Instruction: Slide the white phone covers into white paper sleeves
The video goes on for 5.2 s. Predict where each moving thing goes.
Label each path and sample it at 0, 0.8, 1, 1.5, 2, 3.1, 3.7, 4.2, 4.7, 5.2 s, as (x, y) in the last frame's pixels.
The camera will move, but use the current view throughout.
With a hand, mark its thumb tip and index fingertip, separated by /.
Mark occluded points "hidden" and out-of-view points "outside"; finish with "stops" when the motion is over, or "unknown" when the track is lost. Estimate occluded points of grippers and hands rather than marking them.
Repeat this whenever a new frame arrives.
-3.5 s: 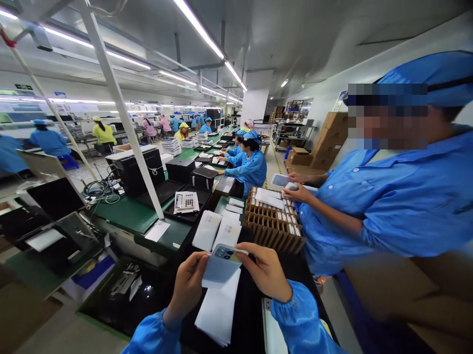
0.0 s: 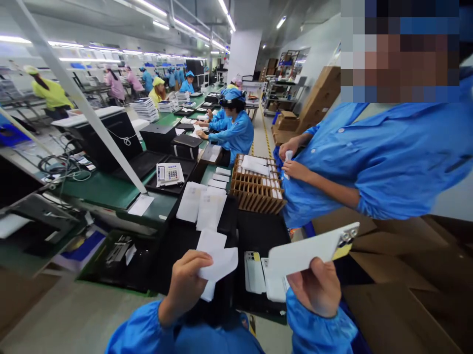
white phone cover: (313, 250) (262, 249) (249, 243) (224, 247) (185, 241) (189, 247) (189, 249) (196, 270) (203, 292) (187, 237)
white paper sleeve: (220, 264) (195, 257) (194, 253) (201, 252) (179, 249) (187, 251) (186, 252) (194, 272) (202, 291) (186, 237)
left hand: (210, 263)/(215, 268) (197, 262)/(210, 254) (200, 260)/(212, 254) (205, 256)/(199, 229) unknown
right hand: (306, 257)/(295, 253) (254, 250)/(253, 251) (242, 247)/(244, 237) (223, 250)/(223, 242) (186, 252)/(182, 237) (191, 265)/(197, 233) (199, 252)/(197, 254) unknown

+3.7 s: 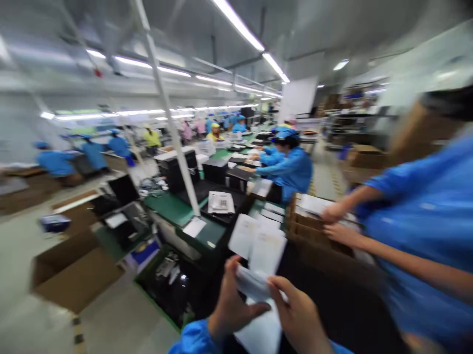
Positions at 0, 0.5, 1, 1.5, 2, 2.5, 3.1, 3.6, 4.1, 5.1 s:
white phone cover: (252, 283) (259, 312) (266, 347) (244, 270) (240, 251) (243, 241) stops
white paper sleeve: (252, 285) (259, 313) (266, 344) (244, 270) (240, 251) (243, 241) stops
white paper sleeve: (260, 329) (260, 329) (260, 329) (260, 329) (260, 329) (260, 329) (260, 329) (276, 311) (292, 312) (276, 290)

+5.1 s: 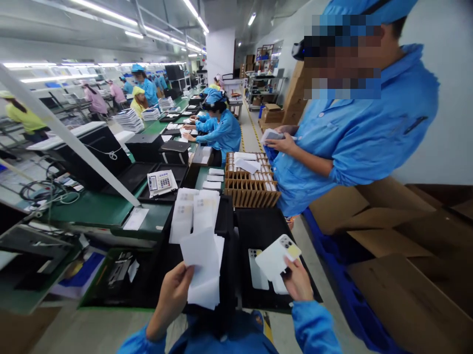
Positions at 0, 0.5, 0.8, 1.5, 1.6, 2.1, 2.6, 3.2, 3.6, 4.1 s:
white phone cover: (277, 258) (227, 313) (264, 261) (259, 242) (256, 251) (244, 248) (233, 248) (224, 260) (197, 262) (170, 238)
white paper sleeve: (200, 256) (215, 284) (213, 301) (192, 273) (190, 271) (187, 269) (189, 266) (207, 264) (193, 262) (170, 238)
left hand: (195, 265)/(199, 259) (217, 294)/(222, 284) (214, 285)/(215, 295) (190, 290)/(201, 281) (187, 292)/(198, 278) (193, 284)/(204, 272) (199, 275)/(207, 274) (203, 270)/(190, 242) (203, 262)/(188, 244) (182, 236)/(156, 222)
right hand: (284, 254)/(280, 254) (236, 311)/(229, 304) (269, 266)/(261, 255) (271, 243)/(268, 238) (269, 245)/(265, 243) (245, 244)/(247, 240) (233, 246)/(233, 236) (224, 265)/(225, 252) (200, 273)/(196, 250) (228, 264)/(225, 254)

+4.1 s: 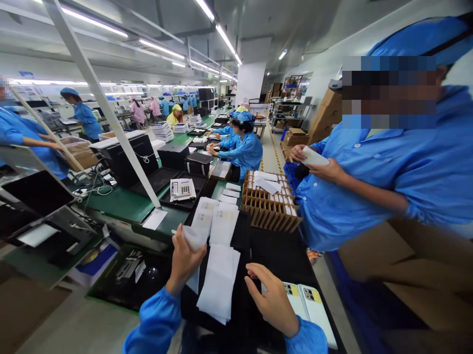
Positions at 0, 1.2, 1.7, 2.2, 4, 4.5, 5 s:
white phone cover: (265, 297) (265, 297) (265, 297) (265, 297) hidden hidden (387, 286)
white paper sleeve: (220, 281) (230, 285) (232, 292) (234, 300) (227, 261) (241, 276) (271, 308)
left hand: (203, 240)/(182, 222) (225, 289)/(216, 268) (227, 292)/(227, 270) (223, 280)/(225, 282) (219, 270)/(217, 258) unknown
right hand: (247, 276)/(244, 266) (239, 281)/(250, 262) unknown

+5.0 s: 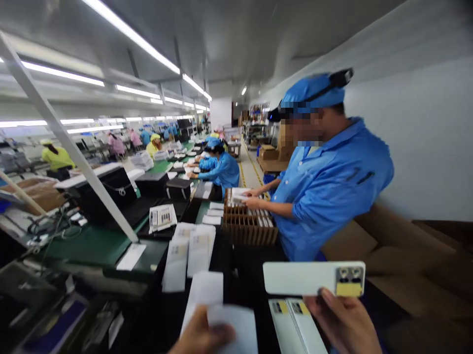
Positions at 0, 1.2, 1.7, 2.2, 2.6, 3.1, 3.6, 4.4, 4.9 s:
white phone cover: (313, 279) (231, 276) (220, 285) (216, 294) (214, 301) (217, 299) (216, 293) (211, 306) (209, 260)
white paper sleeve: (234, 329) (224, 314) (220, 303) (215, 310) (212, 316) (218, 309) (215, 300) (212, 306) (210, 260)
left hand: (233, 315)/(232, 317) (224, 305)/(221, 324) (212, 289)/(212, 312) (200, 287)/(206, 311) (200, 287)/(214, 300) (200, 283)/(206, 293) (201, 279)/(207, 292) (196, 278)/(201, 290) (184, 289)/(183, 275)
right hand: (320, 289)/(320, 301) (241, 267)/(235, 266) (226, 265)/(222, 254) (221, 268)/(214, 262) (218, 277)/(212, 273) (220, 275)/(216, 274) (224, 267)/(219, 266) (226, 309)/(221, 269) (207, 258)/(210, 258)

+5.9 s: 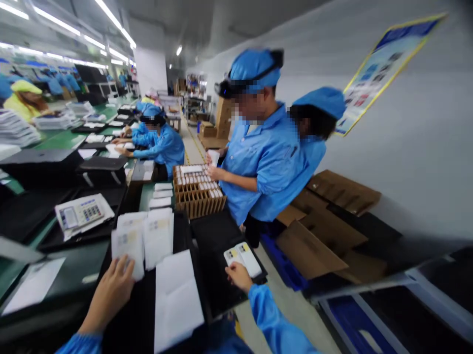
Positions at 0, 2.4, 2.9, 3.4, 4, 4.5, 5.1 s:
white phone cover: (235, 262) hidden hidden (240, 238) (237, 231) (222, 240) (221, 239)
white paper sleeve: (177, 298) hidden hidden hidden (193, 287) (195, 282) (191, 277)

